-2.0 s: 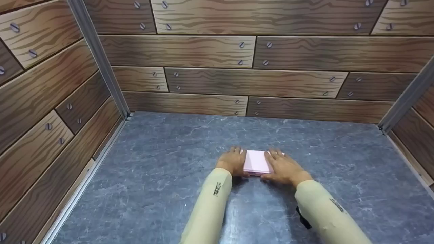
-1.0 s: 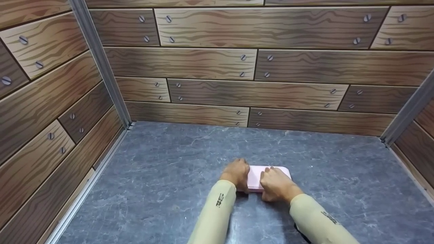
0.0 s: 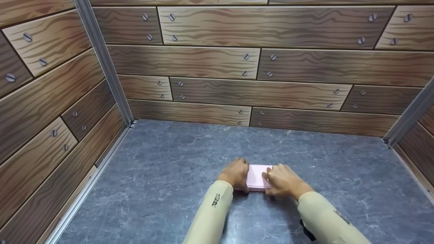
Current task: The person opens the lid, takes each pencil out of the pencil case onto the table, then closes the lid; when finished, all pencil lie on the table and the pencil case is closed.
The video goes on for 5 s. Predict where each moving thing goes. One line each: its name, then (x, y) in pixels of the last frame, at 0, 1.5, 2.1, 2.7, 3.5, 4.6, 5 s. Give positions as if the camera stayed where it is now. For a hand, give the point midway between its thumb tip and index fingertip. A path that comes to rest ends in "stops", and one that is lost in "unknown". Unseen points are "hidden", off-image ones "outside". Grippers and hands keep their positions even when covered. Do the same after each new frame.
pink pencil case: (262, 178) (264, 176) (263, 172) (264, 168) stops
left hand: (252, 181) (248, 174) (247, 174) (247, 176) (249, 180) (252, 181) (252, 182)
right hand: (273, 187) (272, 180) (271, 155) (271, 162) (274, 172) (277, 177) (277, 177)

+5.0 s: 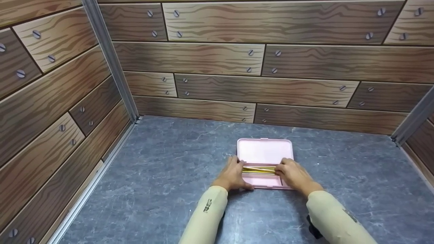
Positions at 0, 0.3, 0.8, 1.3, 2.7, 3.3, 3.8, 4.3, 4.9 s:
yellow pencil: (262, 169) (265, 169) (273, 165) (293, 155) (320, 178) (318, 180) (328, 174) stops
right hand: (281, 174) (283, 173) (288, 166) (297, 157) (320, 180) (318, 183) (307, 166) (289, 171) (287, 170)

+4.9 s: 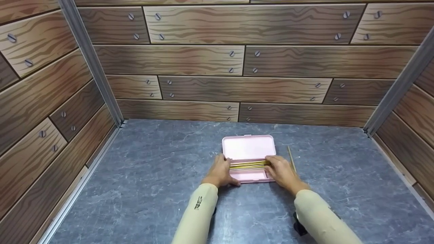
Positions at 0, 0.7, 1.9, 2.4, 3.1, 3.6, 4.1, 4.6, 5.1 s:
yellow pencil: hidden hidden (253, 166) (253, 167) (255, 168) (274, 156) (304, 154) (310, 163) (307, 166)
right hand: (271, 164) (269, 165) (267, 168) (268, 169) (267, 170) (283, 162) (309, 161) (313, 171) (309, 174)

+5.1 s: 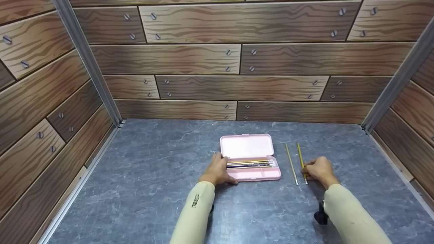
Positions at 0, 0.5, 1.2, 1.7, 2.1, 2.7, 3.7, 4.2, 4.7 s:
right hand: (306, 171) (306, 163) (274, 158) (264, 162) (262, 166) (260, 165) (260, 166) stops

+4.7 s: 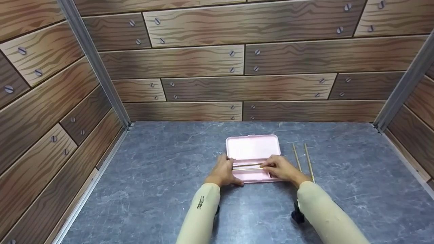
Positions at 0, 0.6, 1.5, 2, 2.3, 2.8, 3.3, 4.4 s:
yellow pencil: (254, 168) (276, 163) (326, 164) (311, 167) stops
right hand: (267, 170) (287, 163) (336, 166) (323, 169) (323, 170) (322, 165) (298, 156) (267, 169)

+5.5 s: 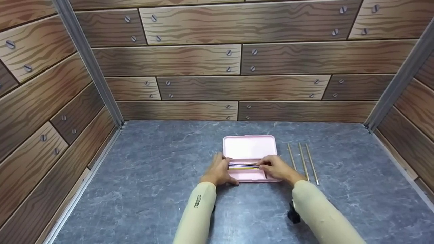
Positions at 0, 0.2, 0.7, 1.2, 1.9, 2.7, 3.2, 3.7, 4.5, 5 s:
dark blue pencil: (250, 165) (251, 166) (263, 150) (282, 142) (312, 146) (322, 156) (321, 163) stops
right hand: (264, 168) (264, 168) (271, 156) (288, 149) (318, 154) (325, 163) (325, 167) (324, 167) (278, 164) (269, 171)

